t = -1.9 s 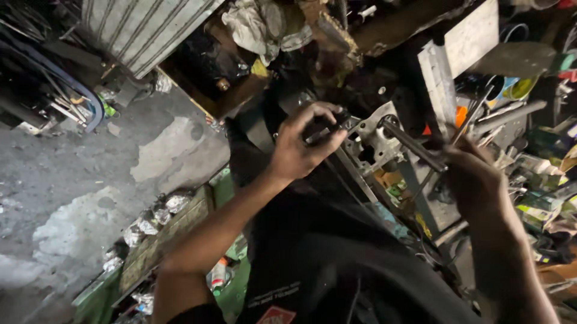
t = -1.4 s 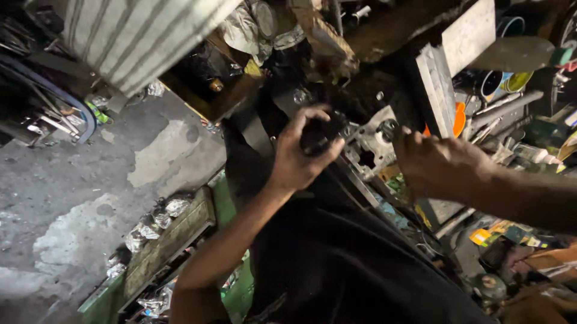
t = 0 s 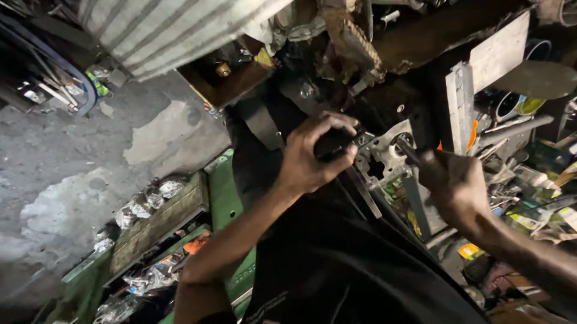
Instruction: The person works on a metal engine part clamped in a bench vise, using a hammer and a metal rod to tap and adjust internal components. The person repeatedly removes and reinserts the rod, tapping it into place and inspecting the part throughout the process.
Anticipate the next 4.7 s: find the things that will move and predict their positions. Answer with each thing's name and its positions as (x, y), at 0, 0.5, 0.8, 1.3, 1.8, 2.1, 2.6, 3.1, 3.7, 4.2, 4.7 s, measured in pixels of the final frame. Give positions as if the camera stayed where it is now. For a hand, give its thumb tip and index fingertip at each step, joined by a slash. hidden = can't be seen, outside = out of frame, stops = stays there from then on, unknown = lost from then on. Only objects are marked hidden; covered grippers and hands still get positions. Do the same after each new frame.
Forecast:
metal T-handle rod tool: (411, 153) (436, 174) (557, 253) (492, 182) (521, 139) (495, 155) stops
dirty beige rag: hidden (485, 172) (485, 172) (485, 172) (485, 172) (498, 171) outside (410, 132) (400, 130) (389, 169) (408, 137)
small black flashlight: (335, 142) (320, 134) (307, 146) (321, 133) (325, 139) (311, 157) (325, 157) (329, 159) (331, 162) (329, 169) (319, 168)
left hand: (354, 146)/(350, 128) (339, 140)/(334, 125) (323, 154)/(322, 128) (320, 157)/(320, 120) (322, 151)/(321, 134) (320, 153)/(319, 140) (345, 149)/(336, 142) (354, 152)/(343, 143) (356, 155)/(344, 147) (352, 160)/(343, 155) (346, 159)/(336, 153)
right hand: (427, 148)/(417, 151) (508, 231)/(469, 185) (540, 260)/(563, 245) (470, 196)/(486, 187) (507, 142)/(533, 141) (523, 179)/(528, 182) outside (416, 183)/(414, 156) (400, 164)/(387, 142) (420, 168)/(400, 157) (415, 193)/(415, 165)

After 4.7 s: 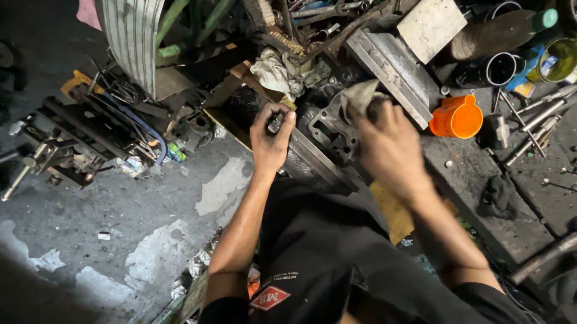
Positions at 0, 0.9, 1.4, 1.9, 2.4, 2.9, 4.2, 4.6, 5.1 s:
dirty beige rag: (361, 99) (392, 119) (345, 115) (352, 108) (351, 137) (353, 115) (507, 91) stops
small black flashlight: (274, 123) (275, 121) (275, 119) (276, 117) (274, 116) (284, 117) (287, 105) hidden hidden
steel engine valve: hidden hidden hidden hidden hidden hidden outside (532, 138) (367, 97)
left hand: (293, 113)/(288, 113) (292, 113)/(290, 111) (291, 112)/(288, 108) (291, 110)/(289, 108) (292, 109)/(289, 110) (299, 110)/(298, 110) (278, 110)/(283, 106) (272, 86)/(282, 86) (292, 84)/(296, 78)
right hand: (370, 142)/(361, 115) (399, 141)/(384, 110) (362, 150)/(352, 138) (367, 146)/(358, 128) (353, 119)/(346, 113) (366, 145)/(370, 109) outside (511, 155)/(525, 137) (357, 103)/(370, 101)

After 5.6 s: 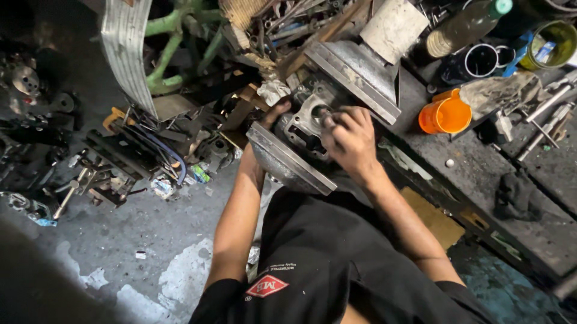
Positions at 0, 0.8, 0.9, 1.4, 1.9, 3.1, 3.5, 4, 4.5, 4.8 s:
left hand: (286, 104)/(294, 101) (289, 106)/(299, 101) (288, 107)/(298, 100) (285, 104)/(291, 94) (286, 107)/(297, 96) (282, 107)/(292, 99) (284, 104)/(291, 94) (284, 100)/(293, 94) (284, 110)/(291, 99) (276, 112)/(285, 104)
right hand: (329, 121)/(334, 123) (323, 135)/(326, 121) (319, 134)/(328, 122) (319, 134)/(323, 115) (320, 132)/(324, 114) (316, 131)/(328, 121) (320, 132)/(327, 119) (317, 131)/(321, 118) (310, 131)/(322, 119) (316, 131)/(322, 116)

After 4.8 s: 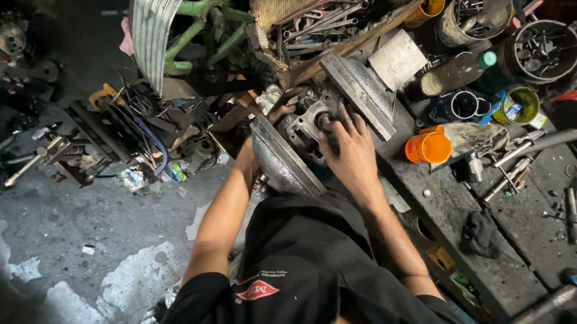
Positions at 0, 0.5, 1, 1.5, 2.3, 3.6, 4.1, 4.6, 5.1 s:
small black flashlight: hidden hidden hidden hidden hidden (243, 203) (235, 210) (287, 214) (361, 202)
steel engine valve: (325, 121) (326, 116) (327, 119) (326, 119) hidden (413, 61) stops
left hand: (283, 115)/(292, 111) (282, 113)/(292, 104) (287, 111)/(292, 102) (287, 112)/(294, 104) (288, 100)/(297, 99) (253, 192)/(255, 193) (244, 213)/(239, 210) (289, 222)/(296, 210) (367, 208)/(369, 203)
right hand: (318, 136)/(326, 124) (316, 137)/(327, 119) (318, 136)/(327, 120) (319, 138)/(328, 125) (318, 117)/(317, 96) (409, 143)/(411, 137) (327, 158)/(314, 123) (330, 160)/(317, 121) (528, 227)/(544, 228)

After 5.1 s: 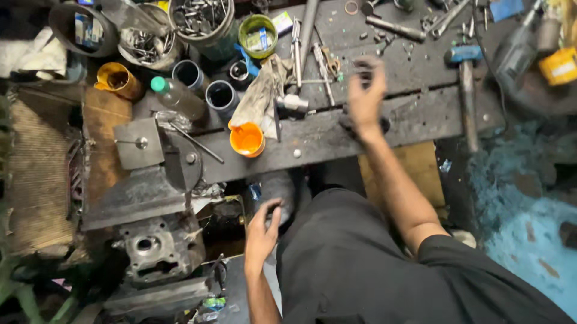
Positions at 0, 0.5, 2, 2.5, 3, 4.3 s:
steel engine valve: hidden hidden (262, 222) (243, 166) (238, 143) (225, 150)
left hand: (279, 211)/(279, 203) (334, 118)/(309, 95) (263, 218)/(271, 212) (238, 188)/(231, 188) (231, 155)/(225, 158) (239, 154)/(223, 165)
right hand: (353, 79)/(357, 68) (353, 84)/(353, 86) (255, 57)/(238, 54) (271, 98)/(219, 139) (293, 110)/(241, 117) (251, 79)/(231, 63)

